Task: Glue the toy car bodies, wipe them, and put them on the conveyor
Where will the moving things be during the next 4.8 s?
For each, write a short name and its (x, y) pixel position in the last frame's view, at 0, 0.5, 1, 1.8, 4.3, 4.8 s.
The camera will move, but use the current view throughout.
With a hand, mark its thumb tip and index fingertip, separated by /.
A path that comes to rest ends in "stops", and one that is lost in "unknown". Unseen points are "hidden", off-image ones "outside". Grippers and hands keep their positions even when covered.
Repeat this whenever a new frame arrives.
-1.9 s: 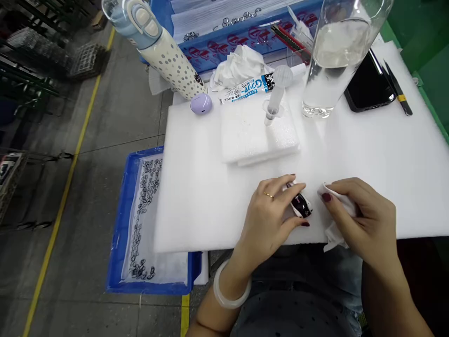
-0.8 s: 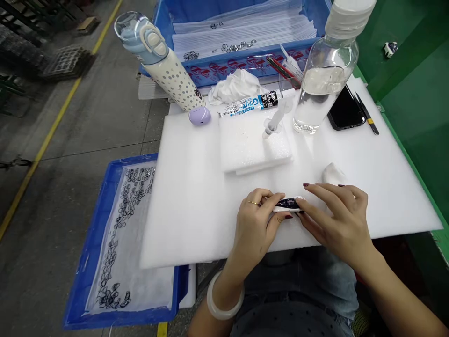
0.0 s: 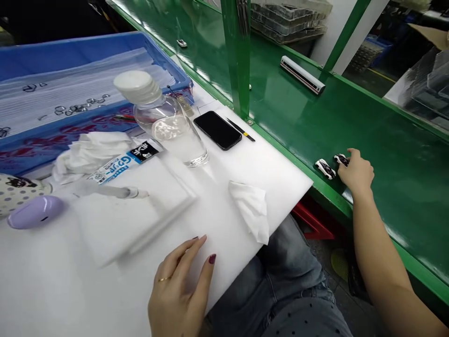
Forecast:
black and white toy car: (341, 161) (197, 247) (180, 258) (172, 257) (213, 244) (213, 244)
white wiping cloth: (250, 209) (250, 209) (250, 209) (250, 209) (227, 64) (240, 97)
clear glue syringe: (112, 191) (112, 191) (156, 159) (222, 224) (146, 191) (146, 191)
clear bottle with white cap: (167, 124) (167, 124) (167, 124) (167, 124) (210, 113) (195, 119)
left hand: (207, 255)/(204, 239) (203, 275)/(193, 250) (228, 243)/(205, 224) (219, 239)/(206, 225) outside outside
right hand: (340, 162)/(345, 150) (165, 219)/(153, 215) (105, 217)/(106, 219) (148, 266)/(222, 245) (204, 61)/(217, 72) unknown

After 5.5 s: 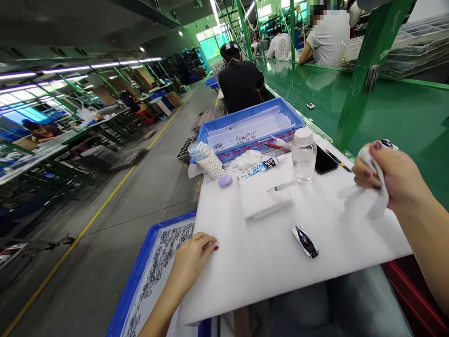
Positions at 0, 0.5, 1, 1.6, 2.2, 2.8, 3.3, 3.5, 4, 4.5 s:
white wiping cloth: (372, 178) (327, 242) (286, 253) (292, 260) (322, 234) (319, 242) (317, 242) (317, 241) (324, 249) (333, 224)
small chrome trim ring: (217, 243) hidden hidden (285, 258) (296, 258) (302, 241) hidden hidden hidden hidden
left hand: (212, 243)/(216, 245) (289, 248)/(289, 245) unknown
right hand: (366, 143)/(373, 165) (317, 243)/(323, 246) (294, 263)/(285, 257) (306, 265)/(302, 272) (330, 240)/(319, 236) (313, 242)/(309, 238) (312, 242)/(310, 239) (313, 242)/(311, 238) (325, 252)/(315, 243) (328, 240)/(323, 225)

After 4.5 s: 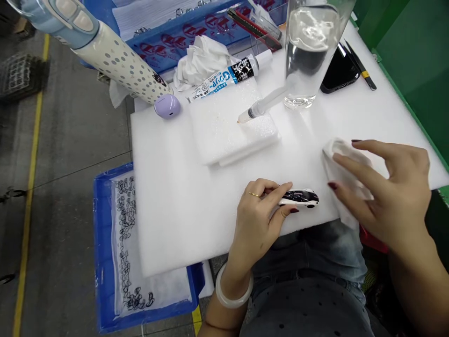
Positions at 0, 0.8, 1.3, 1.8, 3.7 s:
black and white toy car: (299, 198) (353, 182) outside outside hidden
black and white toy car: hidden hidden outside (281, 208) (284, 198)
white wiping cloth: (344, 173) (362, 189) stops
clear glue syringe: (268, 102) (268, 102) (268, 102) (275, 109) (371, 190)
left hand: (295, 203)/(296, 185) (279, 206)/(288, 193) (279, 207)/(280, 219) (278, 221)/(284, 195) (292, 203)/(290, 189)
right hand: (328, 193)/(328, 174) (354, 187)/(363, 156) outside (266, 146)/(264, 129) (279, 202)/(351, 224)

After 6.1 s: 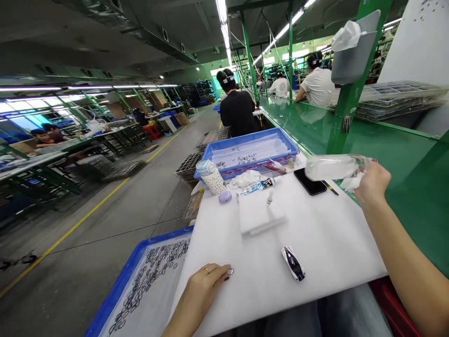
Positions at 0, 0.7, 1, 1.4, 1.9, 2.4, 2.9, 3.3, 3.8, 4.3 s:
white wiping cloth: (353, 181) (353, 191) (338, 254) (329, 263) (322, 273) (317, 258) (298, 249) (314, 258) (304, 259) (301, 258)
clear bottle with white cap: (335, 168) (297, 176) stops
small chrome trim ring: (230, 271) (234, 268) (233, 266) (226, 263) (227, 260) (274, 264) (277, 265) (289, 264) hidden hidden
left hand: (223, 271)/(233, 271) (230, 267)/(234, 272) (228, 264)/(231, 266) (227, 260)/(227, 261) (227, 261)/(225, 262) (273, 262)/(278, 262) (277, 265)/(277, 263) (288, 269)/(288, 262) (289, 268)/(286, 254) (291, 268)/(288, 248)
right hand: (364, 151)/(359, 154) (359, 152)/(363, 168) (324, 230)/(334, 241) (319, 268)/(316, 266) (311, 281)/(304, 272) (312, 266)/(312, 258) (300, 262)/(293, 260) (309, 259)/(304, 255) (301, 261)/(298, 259) (300, 260)/(300, 263)

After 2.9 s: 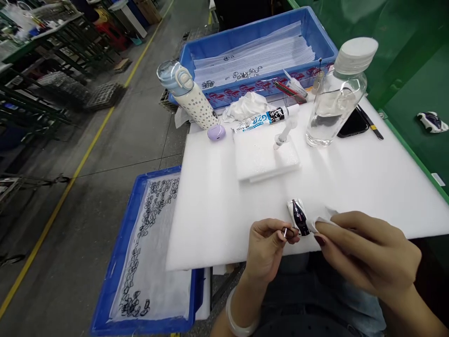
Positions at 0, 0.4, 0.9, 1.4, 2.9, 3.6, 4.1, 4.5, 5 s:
white wiping cloth: (326, 218) (336, 223) (318, 220) (313, 217) (331, 225) (326, 225) (320, 223) (364, 191) (364, 191)
small chrome trim ring: (287, 232) (299, 222) hidden hidden hidden hidden hidden hidden hidden
left hand: (288, 235)/(287, 228) (297, 226)/(299, 221) (297, 224)/(296, 210) (299, 224)/(300, 204) (303, 225)/(299, 213) (301, 229)/(299, 212) (298, 227)/(297, 210) (302, 224)/(299, 208) (296, 226)/(299, 209)
right hand: (322, 233)/(314, 231) (326, 220)/(321, 216) (314, 220)/(310, 216) (313, 218)/(311, 219) (328, 235)/(319, 230) (321, 235)/(314, 229) (311, 234)/(307, 228) (324, 220)/(329, 208) (308, 230)/(305, 214)

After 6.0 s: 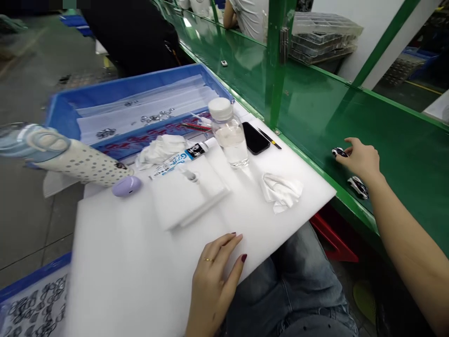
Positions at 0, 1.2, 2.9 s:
black and white toy car: (340, 153) (244, 231) (245, 232)
clear glue syringe: (188, 173) (235, 218) (263, 173)
left hand: (239, 255)/(243, 239) (245, 239)/(234, 225) (246, 240)/(235, 227)
right hand: (331, 150)/(337, 138) (222, 219)/(224, 248) (199, 155)/(202, 185)

